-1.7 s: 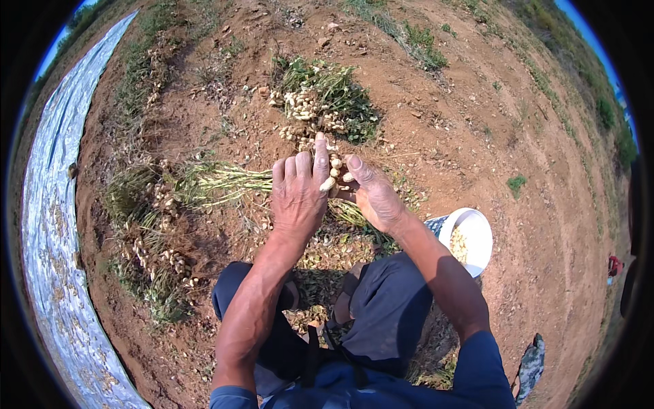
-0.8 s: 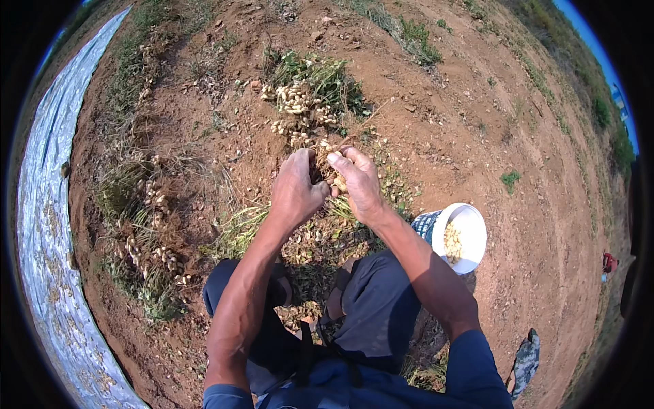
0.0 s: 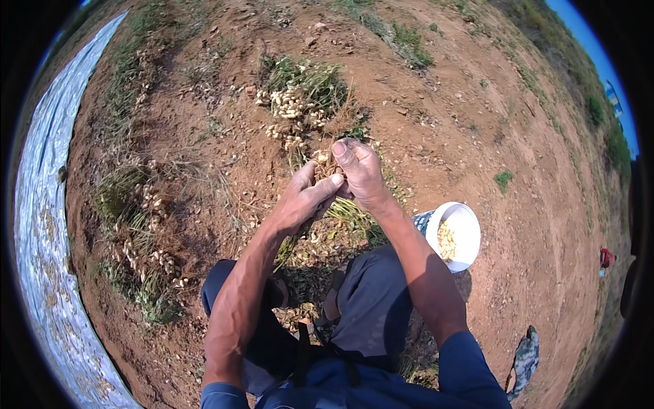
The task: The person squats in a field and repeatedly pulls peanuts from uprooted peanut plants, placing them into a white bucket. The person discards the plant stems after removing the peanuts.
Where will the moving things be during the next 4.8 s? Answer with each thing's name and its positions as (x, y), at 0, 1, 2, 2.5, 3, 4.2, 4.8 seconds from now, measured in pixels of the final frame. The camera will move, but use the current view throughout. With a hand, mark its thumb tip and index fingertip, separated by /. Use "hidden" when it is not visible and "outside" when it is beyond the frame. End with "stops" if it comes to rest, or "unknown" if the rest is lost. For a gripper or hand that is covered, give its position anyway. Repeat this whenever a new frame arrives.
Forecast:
uprooted peanut plant: (312, 194) (326, 196) (317, 208) (316, 207) (319, 203) (317, 189) (425, 359)
left hand: (340, 175)/(335, 173) (339, 165)/(340, 166) (315, 175)/(332, 211) (314, 173)/(330, 206) (337, 169)/(328, 195) (292, 152)/(300, 155) (316, 246)/(315, 237)
right hand: (338, 143)/(335, 156) (351, 133)/(340, 149) (345, 168)/(331, 157) (338, 172)/(333, 169) (346, 157)/(346, 156) (384, 213)/(399, 187) (419, 333)/(427, 323)

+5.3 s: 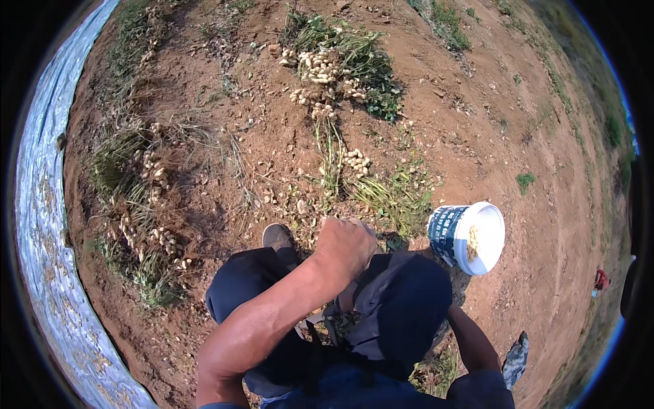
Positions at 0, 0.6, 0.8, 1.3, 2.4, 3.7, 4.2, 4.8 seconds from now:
uprooted peanut plant: (328, 143) (318, 138) (319, 136) (338, 182) (376, 201) (411, 236) (409, 238) (449, 262)
handful of peanuts: hidden hidden hidden hidden (371, 144) (378, 150) (473, 161) hidden
left hand: (357, 247)/(358, 235) (344, 224)/(339, 213) (338, 208)/(334, 198) (302, 123)/(287, 134) (354, 141)/(345, 134) (373, 148)/(370, 159) (366, 144)/(366, 153) (391, 168)/(386, 168)
right hand: (412, 290)/(414, 283) (323, 147)/(333, 147) (334, 136)/(335, 142) (343, 175)/(348, 176) (392, 108)/(366, 113) (377, 110)/(363, 124) (480, 134)/(462, 146) (460, 210)/(455, 189)

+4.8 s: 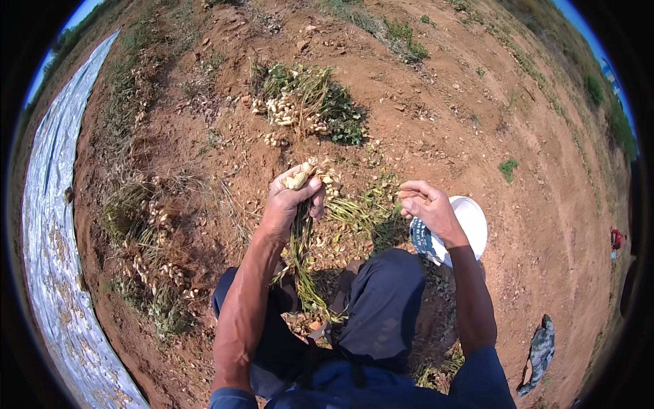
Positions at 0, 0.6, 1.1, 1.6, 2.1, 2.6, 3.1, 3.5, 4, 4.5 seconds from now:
uprooted peanut plant: (301, 217) (288, 209) (287, 214) (283, 218) (295, 191) (292, 190) (281, 211) (283, 220) (272, 216) (286, 210)
handful of peanuts: hidden hidden (326, 170) (340, 170) (329, 174) (319, 177) (316, 182) (311, 170) (341, 170) (376, 170)
left hand: (318, 179)/(315, 180) (314, 178)/(315, 180) (307, 169)/(306, 175) (306, 170)/(304, 173) (301, 182)/(296, 170) (302, 179)/(290, 174) (301, 194)/(301, 177) (306, 183)/(302, 184) (307, 187)/(308, 185) (296, 169)/(304, 172)
right hand: (406, 203)/(404, 187) (316, 184)/(318, 170) (314, 175)/(316, 177) (344, 163)/(334, 166) (322, 162)/(319, 180) (297, 182)/(308, 170) (295, 181)/(298, 174) (302, 170)/(303, 169) (315, 174)/(310, 177) (374, 146)/(366, 151)

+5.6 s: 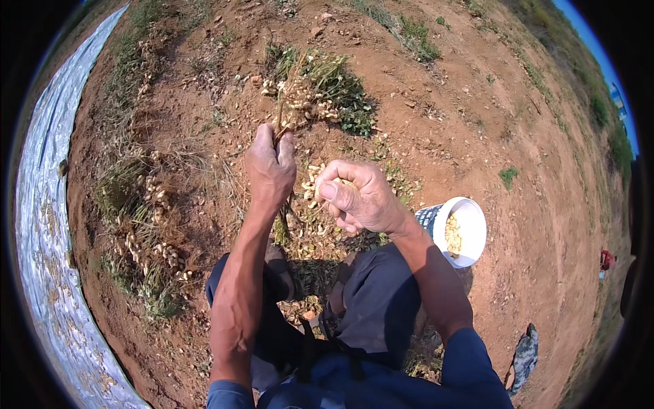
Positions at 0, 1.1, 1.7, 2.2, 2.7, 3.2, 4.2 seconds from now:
uprooted peanut plant: (280, 184) (291, 193) (371, 211) (436, 293) (417, 354) hidden hidden
uprooted peanut plant: (342, 202) (342, 202) (342, 202) (342, 202) (342, 202) (345, 193) (337, 159)
handful of peanuts: (342, 186) (395, 181) hidden hidden hidden hidden hidden
left hand: (289, 138)/(282, 143) (293, 152)/(286, 152) (359, 166)/(350, 164) (335, 224)/(328, 206) (333, 240)/(335, 233) (328, 236)/(331, 223) (323, 150)/(301, 156)
right hand: (327, 176)/(321, 189) (394, 173)/(394, 176) (381, 219)/(400, 186) (423, 292)/(426, 287) (404, 301)/(407, 295) (346, 205)/(351, 195) (343, 153)/(351, 153)

